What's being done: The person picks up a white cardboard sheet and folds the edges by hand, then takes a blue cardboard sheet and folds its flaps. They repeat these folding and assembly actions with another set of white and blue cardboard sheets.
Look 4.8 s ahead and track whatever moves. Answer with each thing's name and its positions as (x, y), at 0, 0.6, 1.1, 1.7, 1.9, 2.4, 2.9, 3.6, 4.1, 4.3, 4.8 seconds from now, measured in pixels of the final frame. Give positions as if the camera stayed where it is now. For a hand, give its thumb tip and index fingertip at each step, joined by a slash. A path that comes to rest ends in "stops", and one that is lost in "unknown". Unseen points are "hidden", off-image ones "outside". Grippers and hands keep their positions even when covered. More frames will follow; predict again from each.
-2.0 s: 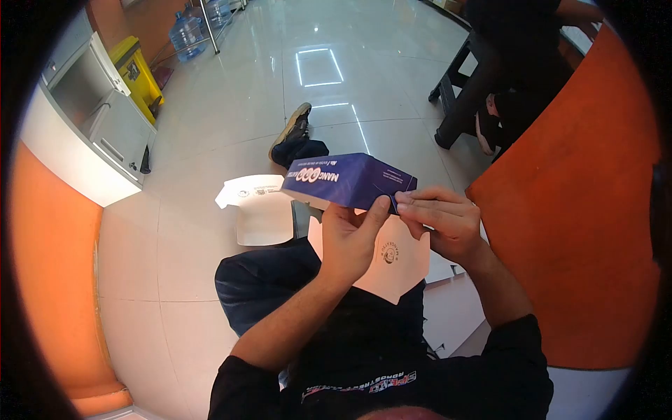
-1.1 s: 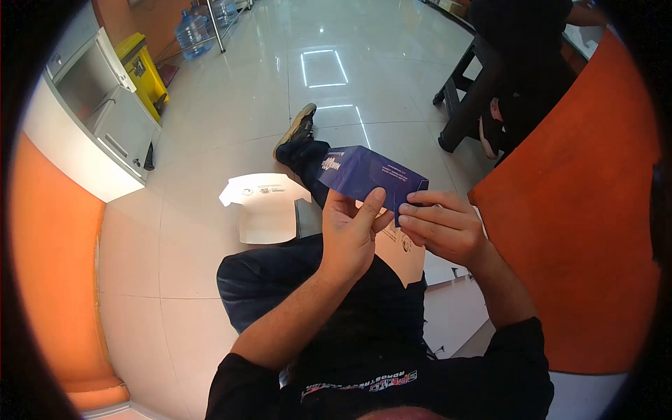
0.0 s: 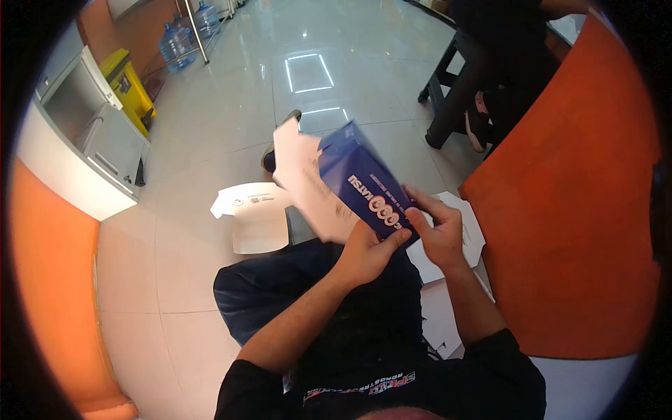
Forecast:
blue and white cardboard food box: (352, 189) (397, 217) (305, 221) (253, 214) (253, 214) (257, 212) (259, 215) (259, 212) (263, 198) stops
blue and white cardboard food box: (257, 222) (257, 222) (257, 222) (257, 222) hidden hidden hidden (238, 236) (252, 228) (255, 229) (254, 234)
left hand: (407, 228)/(404, 207) (370, 268)/(379, 262) (279, 266)/(276, 252) (229, 227)/(226, 221) (226, 225)/(221, 218) (232, 224)/(234, 230) (233, 234)/(235, 241) (228, 228)/(234, 222) (265, 239)/(249, 225) (260, 240)/(250, 225) (254, 239)/(248, 224)
right hand: (411, 207)/(408, 187) (448, 192)/(439, 178) (337, 230)/(338, 211) (278, 213)/(280, 206) (283, 217)/(287, 213) (283, 215)/(289, 210) (290, 219)/(292, 216) (238, 243)/(239, 219) (245, 231)/(235, 203) (248, 235)/(236, 203) (238, 219)/(247, 214)

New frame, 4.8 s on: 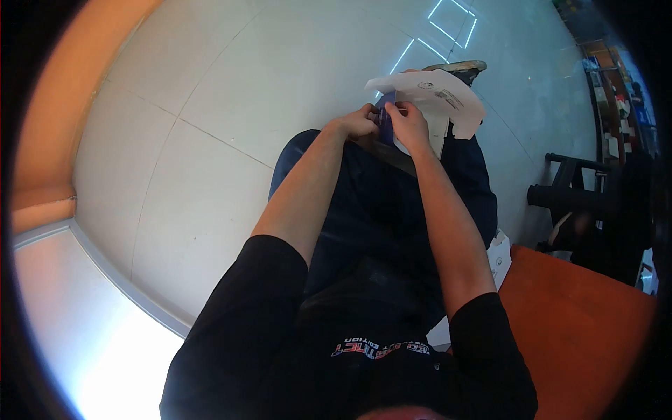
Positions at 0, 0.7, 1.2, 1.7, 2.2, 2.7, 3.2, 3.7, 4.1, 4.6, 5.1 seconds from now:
blue and white cardboard food box: (425, 113) (436, 115) (434, 115) (436, 116) (431, 105) (431, 102) (430, 102) (430, 105) (415, 97) (420, 95) (415, 98)
blue and white cardboard food box: (378, 126) (399, 121) (401, 120) (405, 120) (408, 119) (402, 115) (395, 106) (407, 114) (406, 107) (421, 96) (466, 137)
left hand: (380, 133)/(376, 110) (402, 123)/(391, 86) (399, 122)/(391, 86) (391, 117)/(388, 85) (398, 102)/(382, 91) (396, 111)/(387, 90) (398, 111)/(391, 85) (400, 113)/(392, 86) (393, 106)/(375, 88) (392, 102)/(374, 86) (375, 75)/(372, 86)
right hand: (388, 102)/(393, 104) (409, 104)/(413, 105) (407, 100)/(415, 99) (402, 100)/(411, 96) (401, 132)/(412, 127) (403, 129)/(417, 134) (396, 126)/(409, 124) (399, 127)/(406, 118) (391, 137)/(404, 94) (385, 134)/(390, 87) (418, 133)/(415, 126)

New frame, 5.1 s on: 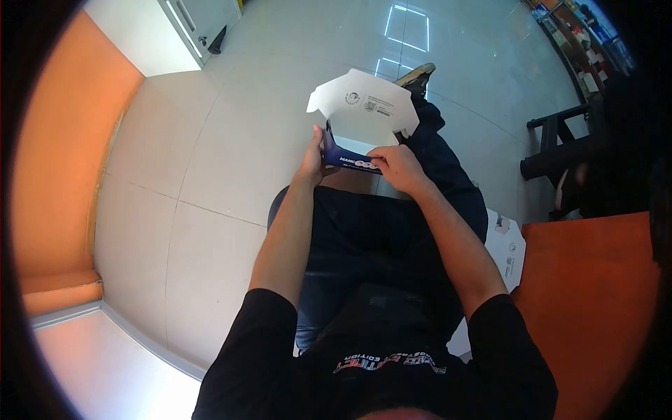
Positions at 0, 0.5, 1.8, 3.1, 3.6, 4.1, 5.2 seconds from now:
blue and white cardboard food box: (362, 128) (366, 133) (336, 219) (346, 169) (322, 123) (337, 107) (354, 151)
blue and white cardboard food box: (346, 162) (338, 152) (286, 216) (297, 169) (282, 163) (316, 160) hidden
left hand: (320, 122)/(327, 130) (325, 131)/(316, 112) (268, 162)/(306, 168) (328, 223)/(293, 166) (295, 174)/(288, 136) (312, 165)/(305, 126) (319, 155)/(313, 153)
right hand: (373, 159)/(369, 153) (352, 141)/(351, 135) (335, 149)/(336, 127) (332, 211)/(339, 202) (359, 181)/(351, 176) (356, 180)/(405, 112) (387, 153)/(388, 150)

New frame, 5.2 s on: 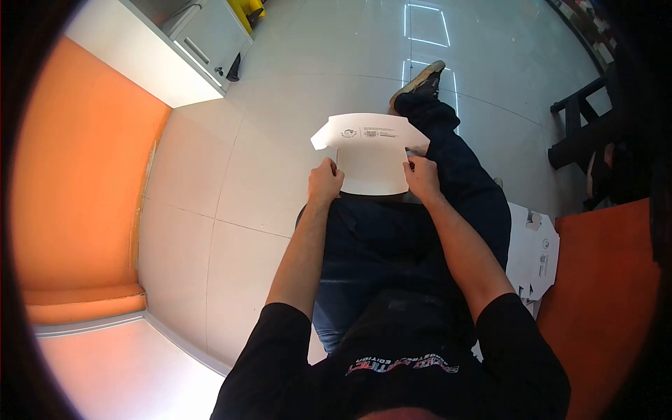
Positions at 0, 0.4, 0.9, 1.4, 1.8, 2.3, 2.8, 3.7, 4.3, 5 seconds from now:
blue and white die-cut cardboard sheet: (527, 250) (527, 250) (527, 250) (527, 250) (527, 250) (527, 250) (533, 254) (557, 286) (535, 267) (609, 250)
left hand: (339, 169)/(333, 168) (343, 167)/(337, 168) (346, 164)/(335, 171) (342, 181)/(337, 174) (349, 173)/(338, 171) (330, 160)/(324, 170) (323, 156)/(319, 163) (379, 228)/(378, 215) (371, 237)/(370, 228) (373, 236)/(371, 228)
right hand: (403, 160)/(405, 157) (405, 160)/(409, 160) (412, 159)/(421, 152) (412, 165)/(414, 169) (408, 164)/(416, 156) (531, 215)/(538, 208) (501, 274)/(503, 271) (550, 273)/(565, 252) (500, 288)/(503, 279) (623, 263)/(624, 261)

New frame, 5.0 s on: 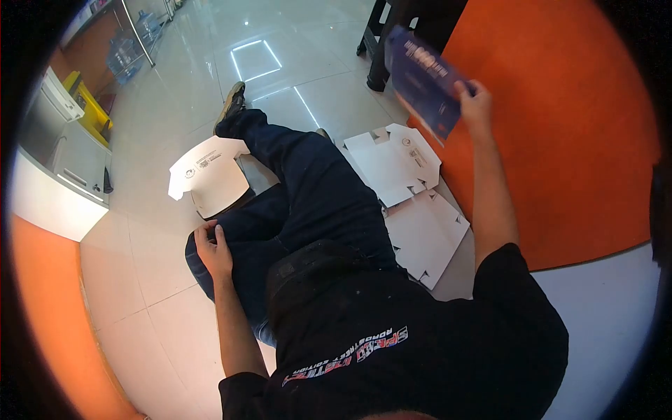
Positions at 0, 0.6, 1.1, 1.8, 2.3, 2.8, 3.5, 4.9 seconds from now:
blue and white die-cut cardboard sheet: (424, 84) (330, 172) (298, 161) (262, 155) (254, 162) (261, 156) (331, 211) (345, 227)
left hand: (217, 223)/(214, 219) (305, 193)/(277, 140) (251, 182)/(281, 157) (295, 180)/(290, 150) (319, 196)/(309, 162) (263, 195)/(282, 163) (314, 217)/(316, 221) (335, 230)/(339, 228)
right hand: (456, 81)/(460, 80) (342, 170)/(332, 156) (291, 193)/(282, 152) (335, 194)/(313, 183) (321, 198)/(300, 171) (306, 242)/(287, 212) (321, 186)/(298, 170) (333, 211)/(316, 205)

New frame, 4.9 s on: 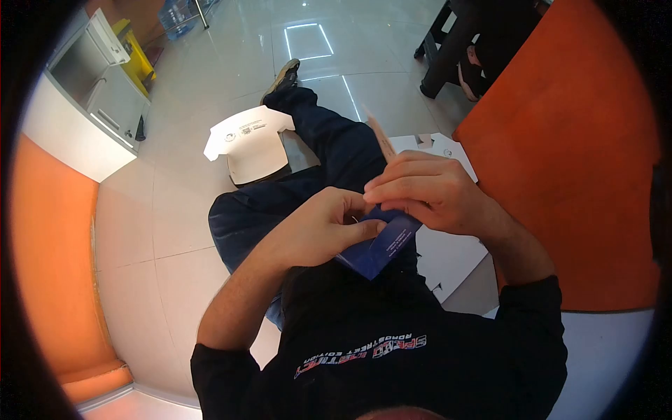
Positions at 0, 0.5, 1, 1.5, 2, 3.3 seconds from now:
blue and white die-cut cardboard sheet: (386, 223) (375, 203) (370, 170) (308, 140) (232, 145) (258, 188)
left hand: (383, 223)/(384, 222) (370, 190)/(357, 180) (375, 232)/(355, 149) (201, 106)/(227, 94) (214, 131)/(233, 108) (256, 172)/(265, 149)
right hand: (386, 204)/(373, 194) (383, 239)/(352, 175) (388, 206)/(363, 133) (371, 173)/(414, 130) (326, 173)/(311, 149) (300, 226)/(278, 167)

